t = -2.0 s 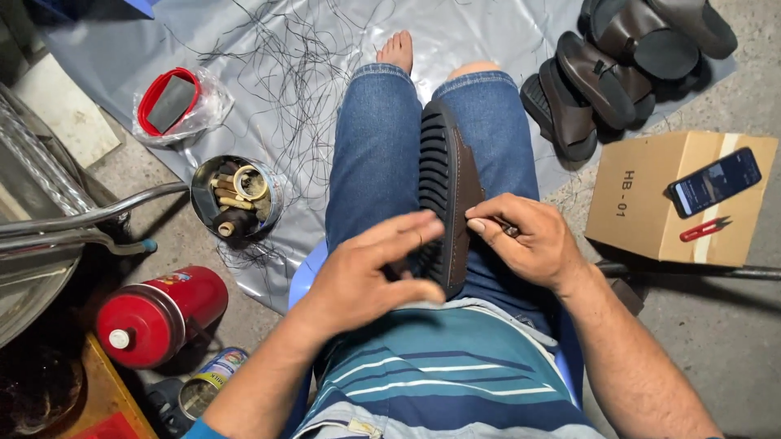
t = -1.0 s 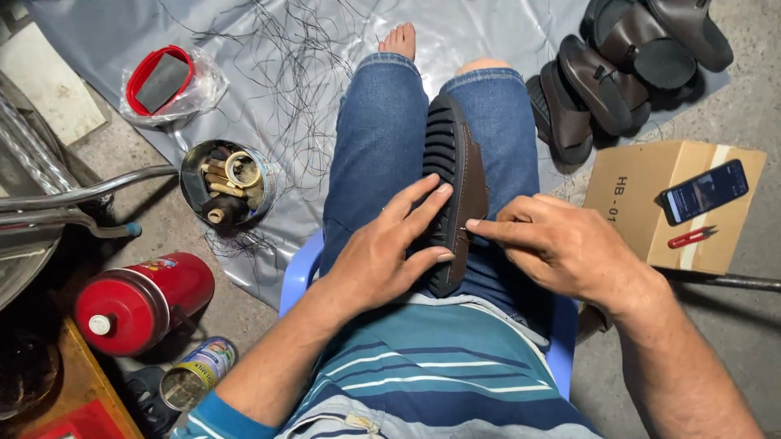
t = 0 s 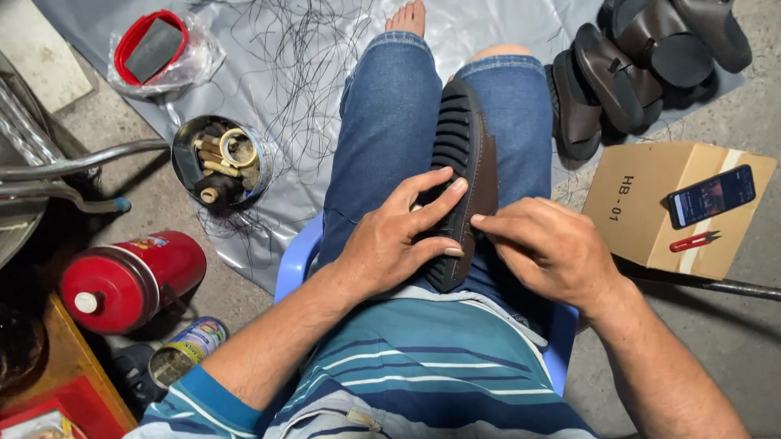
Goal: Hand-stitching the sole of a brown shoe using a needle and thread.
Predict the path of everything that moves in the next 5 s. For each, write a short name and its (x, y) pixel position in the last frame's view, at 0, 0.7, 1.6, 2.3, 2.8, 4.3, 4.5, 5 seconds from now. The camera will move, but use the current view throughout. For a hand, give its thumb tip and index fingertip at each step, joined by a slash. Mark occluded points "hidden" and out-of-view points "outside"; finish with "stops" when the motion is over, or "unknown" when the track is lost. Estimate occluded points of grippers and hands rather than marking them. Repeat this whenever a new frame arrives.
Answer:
stitching awl: (465, 226) (450, 221) hidden (565, 227) (545, 223) (520, 228) (522, 225) (530, 240)
black stitching thread: hidden (440, 230) (509, 221) hidden hidden hidden hidden (446, 221)
left hand: (458, 247)/(463, 180) (419, 268)/(426, 261) (494, 245)/(497, 213) (475, 227)/(482, 222) (480, 229)/(488, 219) (436, 282)/(447, 287) (430, 302)/(448, 288) (404, 231)/(425, 208)
right hand: (495, 234)/(474, 221) (488, 236)/(476, 229) (576, 248)/(533, 206) (531, 239)/(527, 183) (515, 222)/(511, 211) (488, 209)/(480, 206) (488, 210)/(481, 204) (501, 240)/(493, 219)

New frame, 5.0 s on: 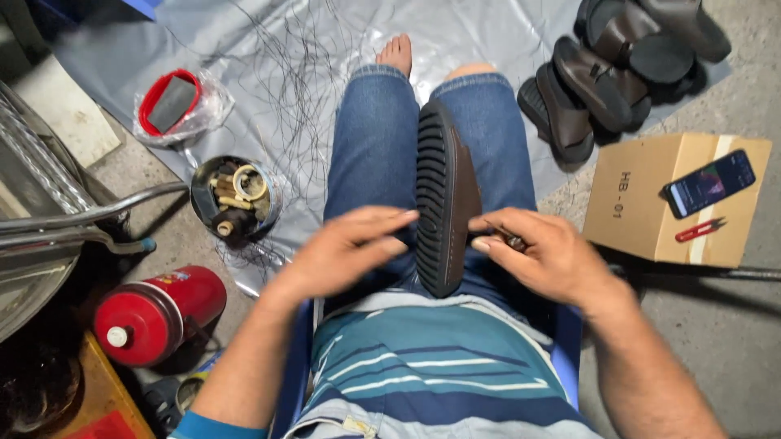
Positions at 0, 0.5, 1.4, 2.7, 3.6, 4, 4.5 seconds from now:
stitching awl: (510, 239) (460, 226) hidden hidden hidden (526, 242) (590, 257)
black stitching thread: (430, 227) (429, 228) hidden (420, 241) hidden hidden hidden
left hand: (391, 239)/(410, 217) (417, 235)/(417, 182) (442, 249)/(441, 186) (408, 263)/(414, 261) (480, 249)/(481, 196) (469, 228)/(473, 223) (444, 262)/(447, 255)
right hand: (483, 241)/(475, 223) (504, 238)/(465, 217) (502, 236)/(462, 216) (482, 237)/(463, 216) (569, 239)/(523, 200) (501, 258)/(493, 214) (572, 195)/(574, 199)

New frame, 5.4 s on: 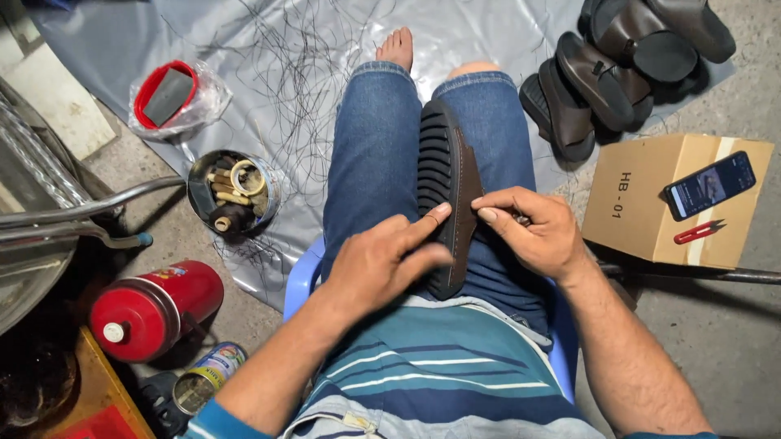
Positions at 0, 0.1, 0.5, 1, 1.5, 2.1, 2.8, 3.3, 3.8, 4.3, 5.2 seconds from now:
stitching awl: (519, 219) (520, 223) hidden hidden hidden hidden hidden (506, 212) (523, 222) (495, 223) (509, 221)
black stitching thread: hidden hidden (409, 220) hidden hidden (434, 236) (465, 226) (490, 218) (484, 217) (476, 216) hidden
left hand: (441, 270)/(445, 210) (421, 247)/(450, 215) (297, 169)/(303, 188) (448, 251)/(448, 188) (451, 248)/(452, 190) (405, 253)/(409, 247) (421, 236)/(472, 204) (490, 241)/(483, 194) (463, 223)/(471, 216) (457, 254)/(463, 246) (423, 284)/(431, 288)
right hand: (484, 213)/(476, 205) (484, 211)/(475, 205) (530, 243)/(499, 214) (509, 232)/(469, 217) (500, 234)/(468, 218) (474, 235)/(464, 217) (518, 244)/(481, 212) (569, 234)/(513, 201) (532, 238)/(502, 188) (488, 229)/(490, 218) (477, 208)/(470, 205)

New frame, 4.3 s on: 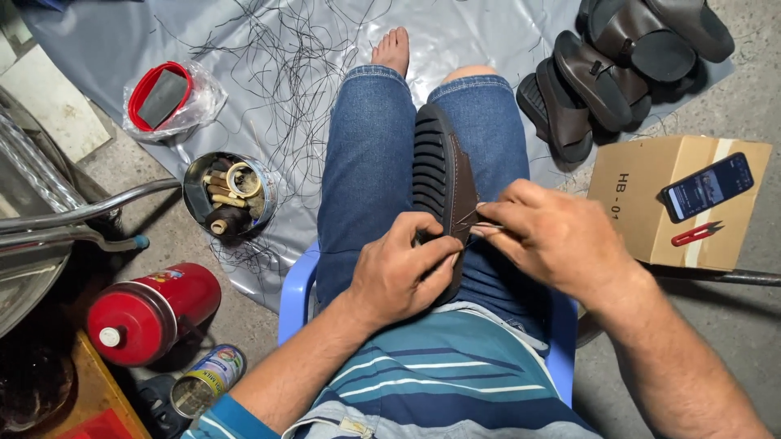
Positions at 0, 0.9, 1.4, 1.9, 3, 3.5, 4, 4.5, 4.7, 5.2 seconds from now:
stitching awl: (488, 224) (502, 223) (509, 220) (468, 222) hidden hidden hidden hidden hidden (551, 247)
black stitching thread: (470, 217) hidden hidden (363, 220) hidden hidden (422, 226) (477, 222) (495, 221) (490, 225)
left hand: (450, 257)/(456, 249) (413, 291)/(422, 295) (412, 242)/(441, 215) (301, 177)/(292, 151) (447, 242)/(445, 178) (447, 239)/(437, 171) (399, 265)/(408, 262) (413, 255)/(461, 207) (419, 251)/(456, 211) (470, 242)/(477, 231)
right hand: (482, 231)/(484, 220) (470, 210)/(462, 207) (475, 209)/(469, 203) (513, 240)/(477, 212) (496, 239)/(463, 212) (467, 218)/(462, 209) (477, 237)/(461, 218) (483, 255)/(460, 229) (566, 245)/(521, 206) (526, 258)/(508, 192)

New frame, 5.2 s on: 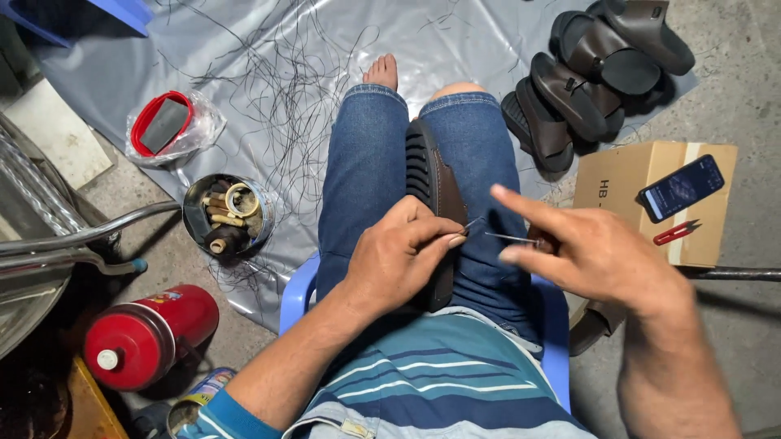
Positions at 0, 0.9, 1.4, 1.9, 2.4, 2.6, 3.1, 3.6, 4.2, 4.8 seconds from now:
stitching awl: (531, 241) (506, 233) (493, 228) (500, 217) (461, 221) (446, 222) (445, 221) (435, 220) (423, 218) (423, 218)
black stitching thread: (475, 224) (475, 243) hidden hidden hidden hidden hidden hidden hidden (414, 222)
left hand: (457, 239)/(463, 230) (428, 262)/(433, 254) (400, 270)/(410, 267) (423, 257)/(422, 207) (280, 183)/(284, 199) (377, 218)/(375, 179) (432, 246)/(425, 184) (434, 242)/(427, 185) (414, 242)/(404, 199) (411, 230)/(415, 214)
right hand: (510, 253)/(489, 194) (612, 208)/(604, 206) (464, 221)/(457, 215) (464, 216)/(457, 209) (511, 235)/(480, 202) (491, 236)/(452, 217) (490, 231)/(448, 216) (478, 237)/(449, 214) (454, 230)/(442, 219) (457, 239)/(442, 217)

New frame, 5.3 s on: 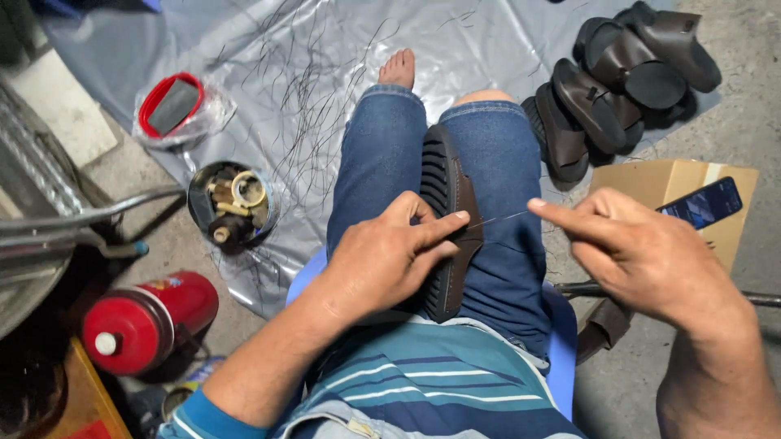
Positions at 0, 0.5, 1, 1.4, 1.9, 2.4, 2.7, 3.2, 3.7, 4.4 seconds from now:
stitching awl: (520, 213) (530, 236) (527, 235) (524, 233) (521, 231) (484, 227) (464, 224) hidden hidden (444, 219)
black stitching thread: (494, 219) (489, 229) (483, 238) (471, 237) (446, 233) (423, 230) hidden hidden hidden hidden
left hand: (445, 248)/(467, 211) (464, 234)/(471, 227) (446, 262)/(453, 256) (424, 247)/(434, 217) (444, 271)/(451, 213) (307, 177)/(313, 201) (423, 238)/(428, 185) (449, 251)/(446, 186) (453, 247)/(452, 189) (422, 265)/(429, 261)
right hand: (580, 242)/(533, 201) (497, 237)/(490, 232) (542, 237)/(534, 241) (492, 239)/(486, 226) (487, 212)/(477, 209) (517, 248)/(491, 211) (510, 236)/(470, 216) (508, 230)/(469, 216) (490, 230)/(469, 217) (487, 236)/(465, 217)

